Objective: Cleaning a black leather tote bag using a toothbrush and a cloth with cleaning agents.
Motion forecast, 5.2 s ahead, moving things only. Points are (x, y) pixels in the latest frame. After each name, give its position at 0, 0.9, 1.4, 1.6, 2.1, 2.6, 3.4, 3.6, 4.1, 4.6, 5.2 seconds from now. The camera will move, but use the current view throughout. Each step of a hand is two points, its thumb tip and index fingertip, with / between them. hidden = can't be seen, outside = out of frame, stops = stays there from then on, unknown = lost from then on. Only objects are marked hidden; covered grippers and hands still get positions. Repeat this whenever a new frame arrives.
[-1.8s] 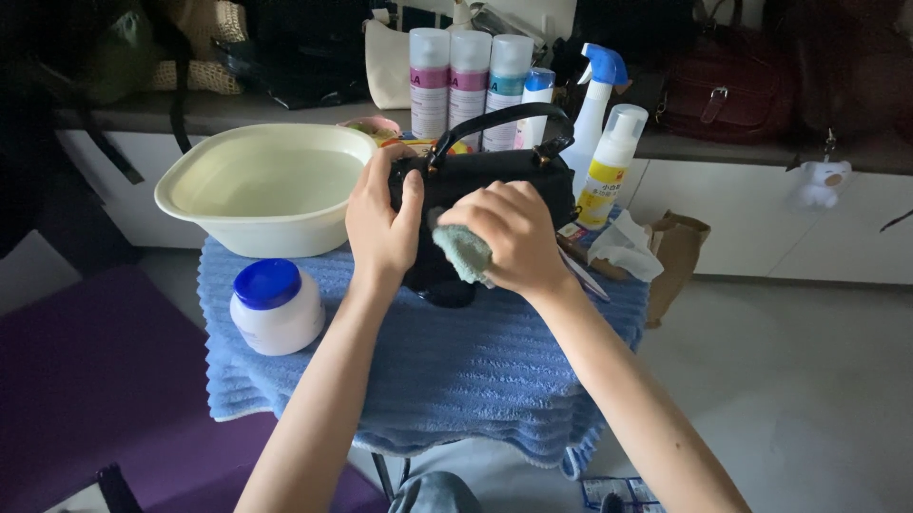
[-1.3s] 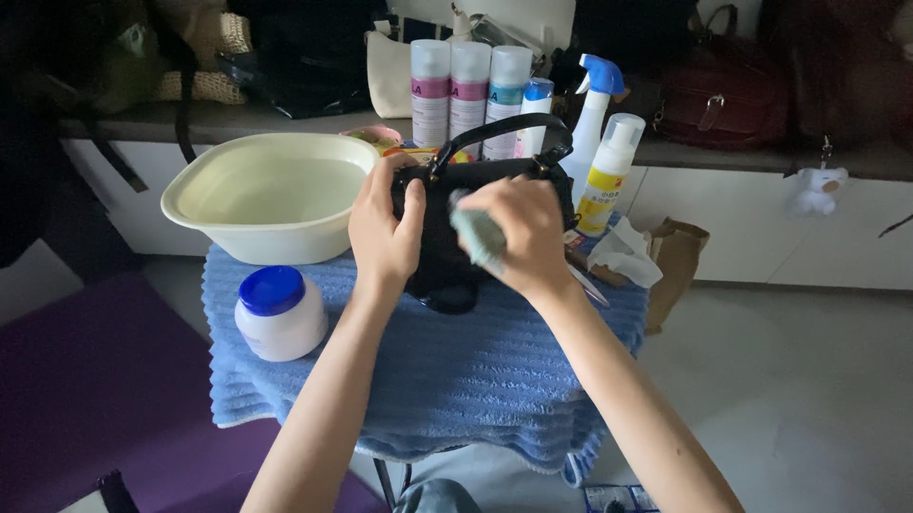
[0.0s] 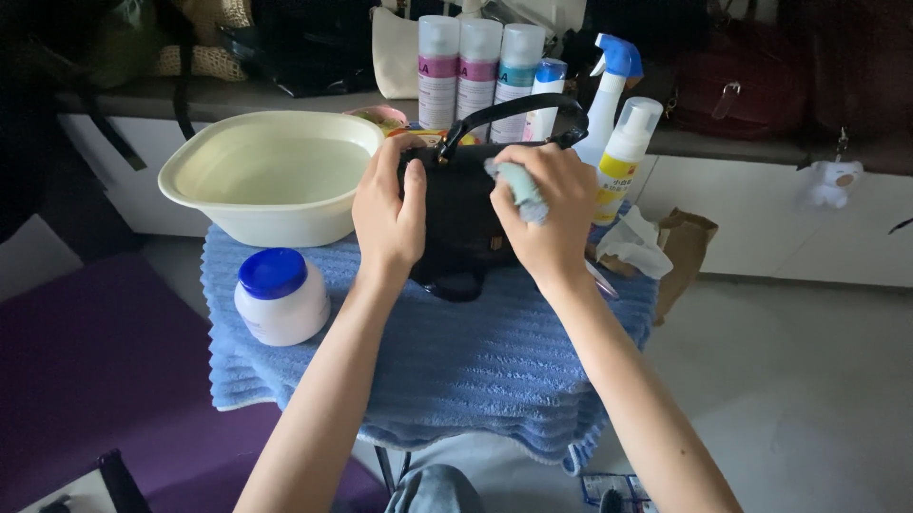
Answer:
small grey-green cloth: (521, 190) (542, 181) (485, 215) (476, 226) (536, 188) (457, 252) (559, 195) (502, 214) (495, 203) (488, 208) (476, 186)
right hand: (499, 171)/(494, 159) (536, 166)/(535, 166) (465, 200)/(461, 187) (461, 221)/(453, 200) (516, 171)/(519, 162) (459, 233)/(443, 222) (558, 183)/(558, 187) (500, 206)/(501, 204) (502, 203)/(485, 167) (481, 199)/(458, 180) (488, 183)/(475, 163)

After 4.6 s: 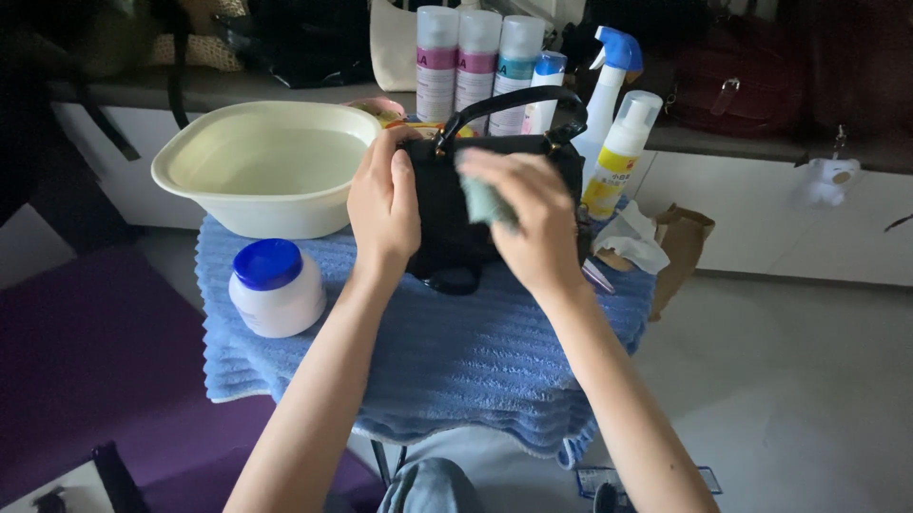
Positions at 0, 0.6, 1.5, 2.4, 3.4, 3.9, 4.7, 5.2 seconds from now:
small grey-green cloth: (486, 200) (475, 177) (514, 172) (496, 183) (490, 197) (517, 201) (485, 212) (463, 219)
right hand: (479, 191)/(456, 171) (487, 174)/(473, 154) (525, 161)/(499, 151) (497, 174)/(478, 163) (482, 187)/(469, 183) (512, 193)/(500, 196) (554, 179)/(535, 179) (445, 211)/(438, 201)

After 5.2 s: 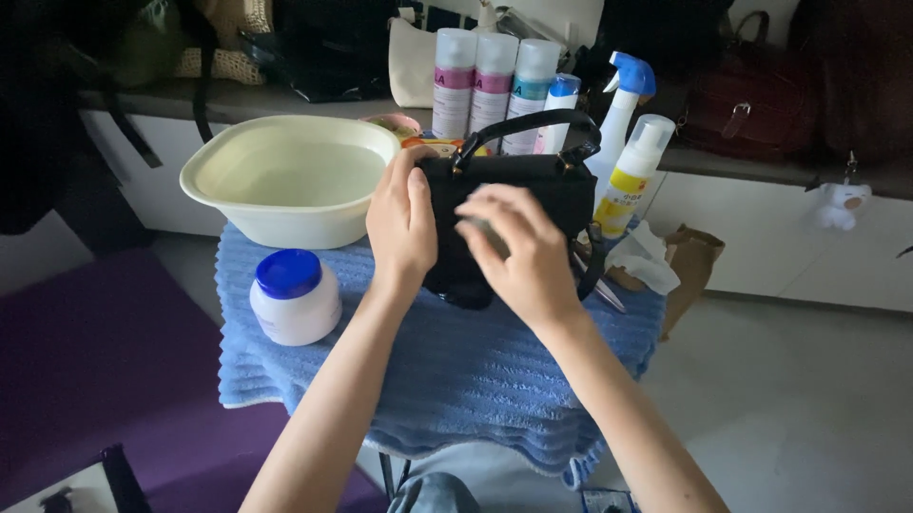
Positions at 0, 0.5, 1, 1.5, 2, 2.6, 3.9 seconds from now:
black leather handbag: (499, 219) (499, 222) (501, 212) (515, 222) (534, 236) (508, 253) (519, 266)
small grey-green cloth: (482, 231) (497, 211) (598, 203) (606, 199) (663, 230) (510, 290) hidden
left hand: (416, 172)/(438, 151) (416, 173)/(435, 155) (417, 171)/(430, 146) (474, 204)/(439, 161) (495, 328)/(496, 307) (484, 400)/(488, 392) (493, 378)/(479, 406)
right hand: (464, 222)/(458, 213) (502, 206)/(484, 194) (615, 198)/(614, 174) (616, 192)/(601, 169) (676, 238)/(693, 190) (472, 341)/(419, 284) (388, 258)/(382, 261)

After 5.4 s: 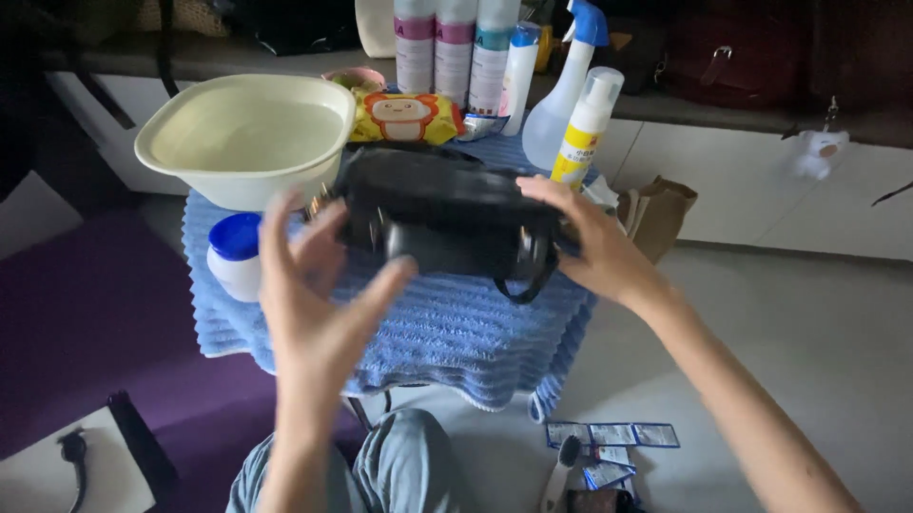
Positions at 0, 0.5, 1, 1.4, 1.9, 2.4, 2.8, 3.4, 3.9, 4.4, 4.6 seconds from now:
white cream jar: (240, 264) (240, 264) (240, 264) (240, 264) (263, 270) (399, 343) (403, 321) (420, 321) (404, 312) stops
blue jar lid: (235, 235) (235, 235) (235, 235) (235, 235) (255, 249) (410, 320) (408, 291) (484, 269) (466, 295) stops
left hand: (408, 277)/(297, 191) (403, 216)/(394, 172) (398, 208)/(396, 167) (386, 209)/(382, 172) (312, 276)/(228, 229) (451, 357)/(358, 282) (432, 352)/(345, 265) (453, 355)/(382, 272) (439, 343)/(358, 276) (439, 335)/(352, 277) (441, 338)/(348, 274)
right hand: (533, 257)/(523, 191) (551, 190)/(544, 151) (546, 220)/(539, 178) (531, 212)/(542, 165) (490, 248)/(487, 213) (361, 323)/(341, 310) (457, 272)/(443, 210) (455, 271)/(446, 254) (421, 330)/(409, 311) (480, 227)/(464, 190) (457, 232)/(465, 185)

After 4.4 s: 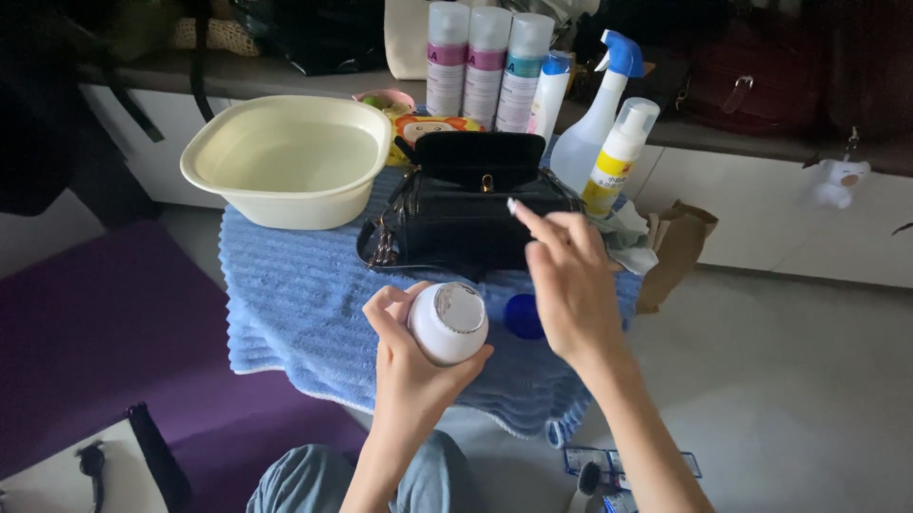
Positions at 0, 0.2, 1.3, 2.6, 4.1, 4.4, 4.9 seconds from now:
white cream jar: (448, 325) (446, 326) (448, 333) (445, 336) (309, 273) (310, 271) (304, 278)
blue jar lid: (525, 316) (525, 316) (461, 311) (462, 306) (303, 251) (304, 250) (296, 250)
left hand: (486, 352)/(401, 293) (487, 355)/(396, 291) (492, 363)/(400, 296) (492, 371)/(402, 306) (356, 282)/(242, 253) (363, 282)/(243, 252) (429, 210)/(402, 187)
right hand: (535, 245)/(514, 208) (506, 250)/(513, 202) (443, 332)/(428, 265) (420, 318)/(424, 230) (417, 252)/(494, 195) (412, 234)/(426, 173) (632, 188)/(576, 151)

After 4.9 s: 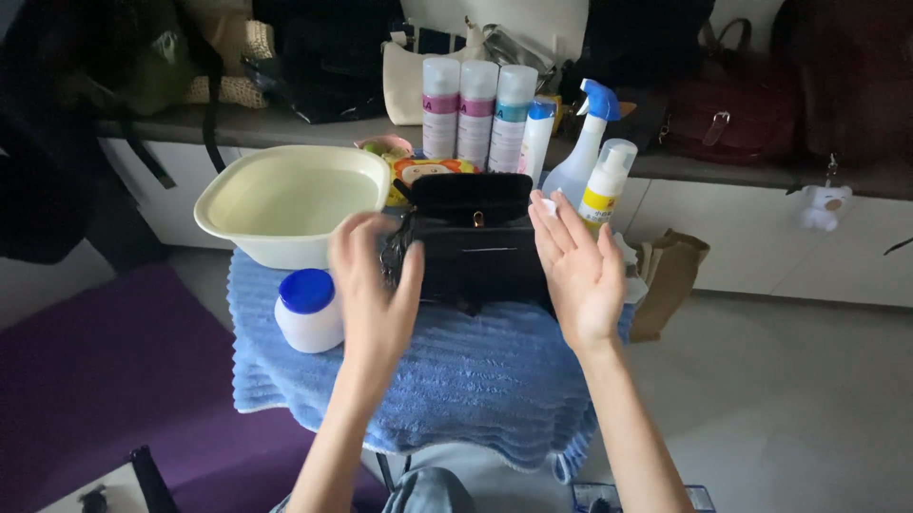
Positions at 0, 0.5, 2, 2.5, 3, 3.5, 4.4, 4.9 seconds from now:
left hand: (422, 246)/(397, 225) (415, 225)/(388, 212) (417, 289)/(375, 233) (414, 298)/(378, 237) (408, 294)/(379, 237) (406, 294)/(373, 243) (406, 298)/(381, 251) (401, 295)/(382, 252)
right hand: (605, 223)/(555, 189) (548, 267)/(540, 199) (474, 351)/(478, 296) (423, 351)/(443, 296) (527, 316)/(540, 275) (421, 341)/(407, 292) (446, 369)/(429, 317) (416, 301)/(417, 242)

